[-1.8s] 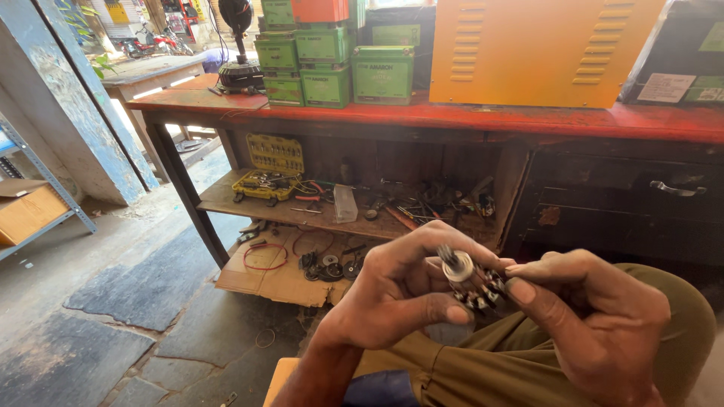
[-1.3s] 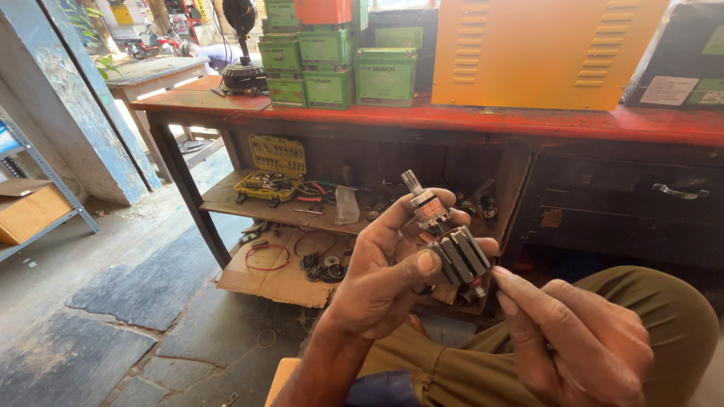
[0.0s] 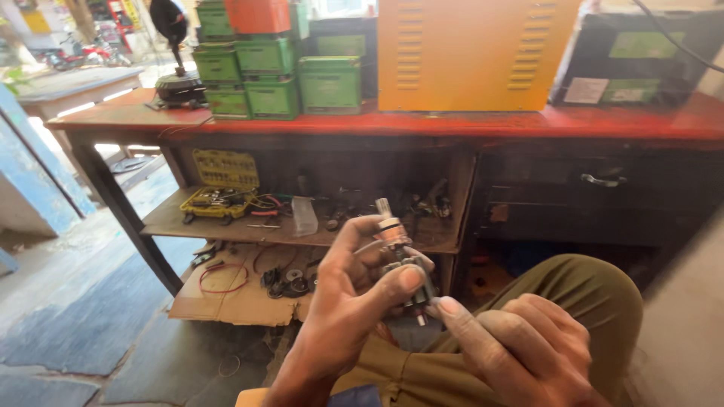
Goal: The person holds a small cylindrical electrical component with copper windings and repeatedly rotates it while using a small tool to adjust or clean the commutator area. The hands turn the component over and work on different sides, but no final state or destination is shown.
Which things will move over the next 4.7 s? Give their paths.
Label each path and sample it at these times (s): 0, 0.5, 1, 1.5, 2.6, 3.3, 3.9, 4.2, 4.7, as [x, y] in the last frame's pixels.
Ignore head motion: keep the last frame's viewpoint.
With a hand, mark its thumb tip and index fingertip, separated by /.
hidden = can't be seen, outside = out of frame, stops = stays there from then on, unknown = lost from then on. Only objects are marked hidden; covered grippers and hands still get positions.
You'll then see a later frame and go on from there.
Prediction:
small motor armature with copper commutator: [405, 267] [418, 258] [431, 250] [443, 243] [372, 271] [355, 284] [353, 280] [350, 274] [349, 276]
left hand: [411, 273]/[395, 230] [323, 262]/[293, 234] unknown
right hand: [439, 333]/[440, 296] [522, 306]/[524, 283] [522, 307]/[519, 283] [474, 263]/[481, 246] [393, 279]/[399, 269] [385, 298]/[394, 284] [377, 323]/[386, 309] [387, 309]/[386, 291] [392, 305]/[391, 274]

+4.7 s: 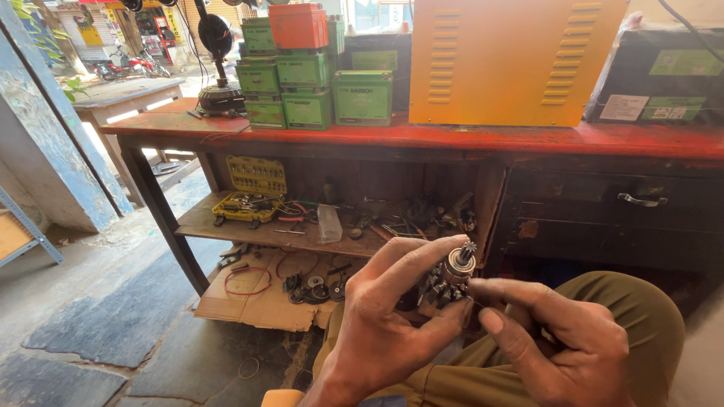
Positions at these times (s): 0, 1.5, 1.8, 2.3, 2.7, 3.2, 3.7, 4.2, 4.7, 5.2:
small motor armature with copper commutator: [451, 280] [440, 272] [440, 290] [452, 285] [449, 278] [423, 252] [395, 235] [415, 257] [429, 263] [444, 272]
thin copper wire: hidden [476, 246] [518, 258] [496, 269] [478, 278] [466, 311] [426, 298] hidden hidden hidden
left hand: [465, 307]/[459, 237] [449, 304]/[441, 233] [449, 317]/[462, 254] [460, 315]/[458, 247] [463, 310]/[454, 245] [441, 279]/[422, 224] [390, 235]/[388, 206] [416, 263]/[411, 223] [426, 267]/[424, 226] [449, 282]/[440, 236]
right hand: [488, 317]/[487, 284] [511, 239]/[498, 216] [573, 245]/[554, 233] [478, 301]/[473, 254] [496, 280]/[497, 267] [495, 324]/[490, 318] [474, 357]/[444, 306] [447, 324]/[442, 287] [465, 317]/[463, 300] [472, 319]/[476, 302]

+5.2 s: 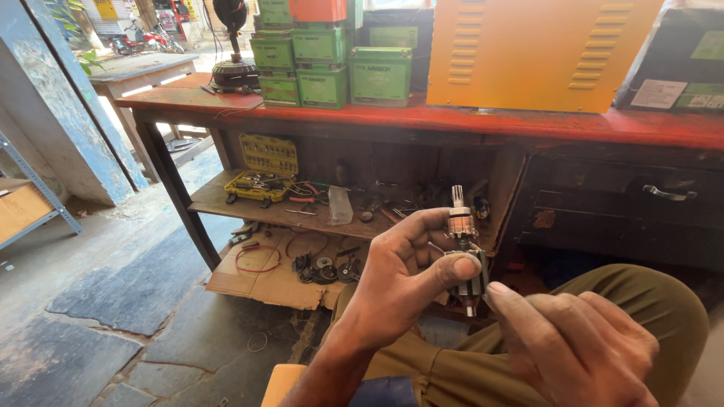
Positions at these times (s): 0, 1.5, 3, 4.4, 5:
small motor armature with copper commutator: [466, 253] [490, 287] [466, 243] [484, 270] [491, 280]
left hand: [472, 263]/[463, 217] [492, 322]/[503, 241] [435, 219]/[476, 215] [486, 267]/[488, 240] [508, 313]/[513, 236]
right hand: [492, 304]/[499, 287] [526, 287]/[542, 274] [504, 298]/[508, 273] [529, 284]/[538, 264] [525, 278]/[539, 260]

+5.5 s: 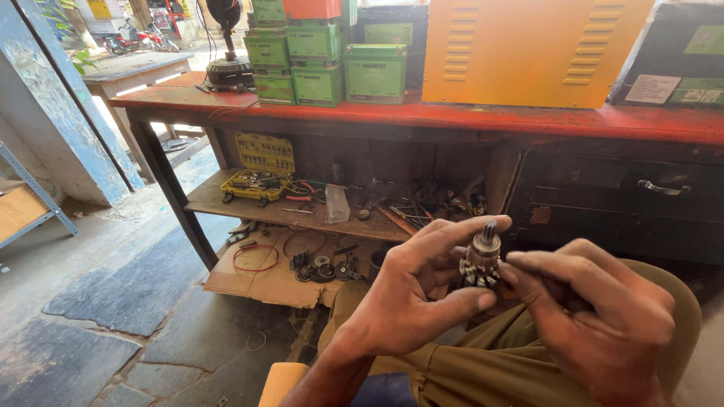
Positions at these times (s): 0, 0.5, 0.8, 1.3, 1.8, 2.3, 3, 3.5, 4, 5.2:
small motor armature with copper commutator: [481, 266] [481, 264] [478, 263] [489, 250] [484, 252] [469, 247] [444, 224] [444, 247] [460, 259] [480, 258]
left hand: [495, 300]/[499, 221] [484, 297]/[497, 243] [506, 297]/[506, 253] [507, 279]/[512, 217] [501, 284]/[504, 225] [479, 269]/[479, 218] [445, 225]/[439, 192] [466, 236]/[445, 210] [484, 250]/[469, 221] [515, 307]/[488, 199]
right hand: [513, 266]/[521, 248] [507, 258]/[508, 245] [505, 252]/[510, 243] [511, 244]/[512, 234] [511, 247]/[507, 238] [503, 251]/[499, 243] [479, 282]/[475, 267] [493, 301]/[479, 279] [494, 281]/[501, 266] [507, 259]/[518, 243]

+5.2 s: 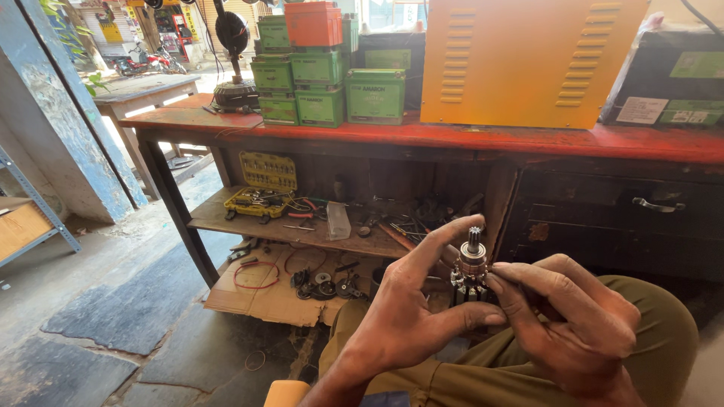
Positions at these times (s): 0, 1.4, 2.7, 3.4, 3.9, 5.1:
small motor armature with copper commutator: [471, 274] [451, 253] [450, 267] [460, 269] [464, 287] [470, 287]
left hand: [504, 320]/[478, 219] [445, 265]/[462, 233] [468, 266]/[454, 256] [487, 302]/[470, 250] [485, 326]/[467, 255] [483, 324]/[487, 264]
right hand: [497, 276]/[506, 261] [493, 277]/[493, 262] [472, 305]/[479, 292] [492, 285]/[501, 273] [490, 301]/[496, 288] [500, 276]/[502, 268]

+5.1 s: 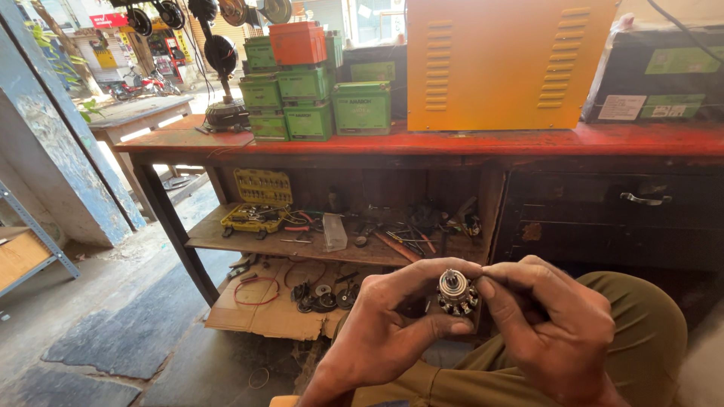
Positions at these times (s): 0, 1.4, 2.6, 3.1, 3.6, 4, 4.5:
small motor armature with copper commutator: [456, 293] [418, 253] [435, 277] [445, 284] [447, 286] [452, 291] [447, 299]
left hand: [470, 330]/[472, 269] [406, 256]/[422, 230] [454, 287]/[435, 235] [471, 321]/[445, 234] [470, 324]/[458, 241] [469, 326]/[470, 260] [458, 333]/[460, 263]
right hand: [486, 280]/[488, 272] [459, 301]/[454, 278] [471, 293]/[472, 284] [475, 290]/[482, 276] [476, 284]/[486, 271] [481, 283]/[481, 271] [480, 293]/[475, 284]

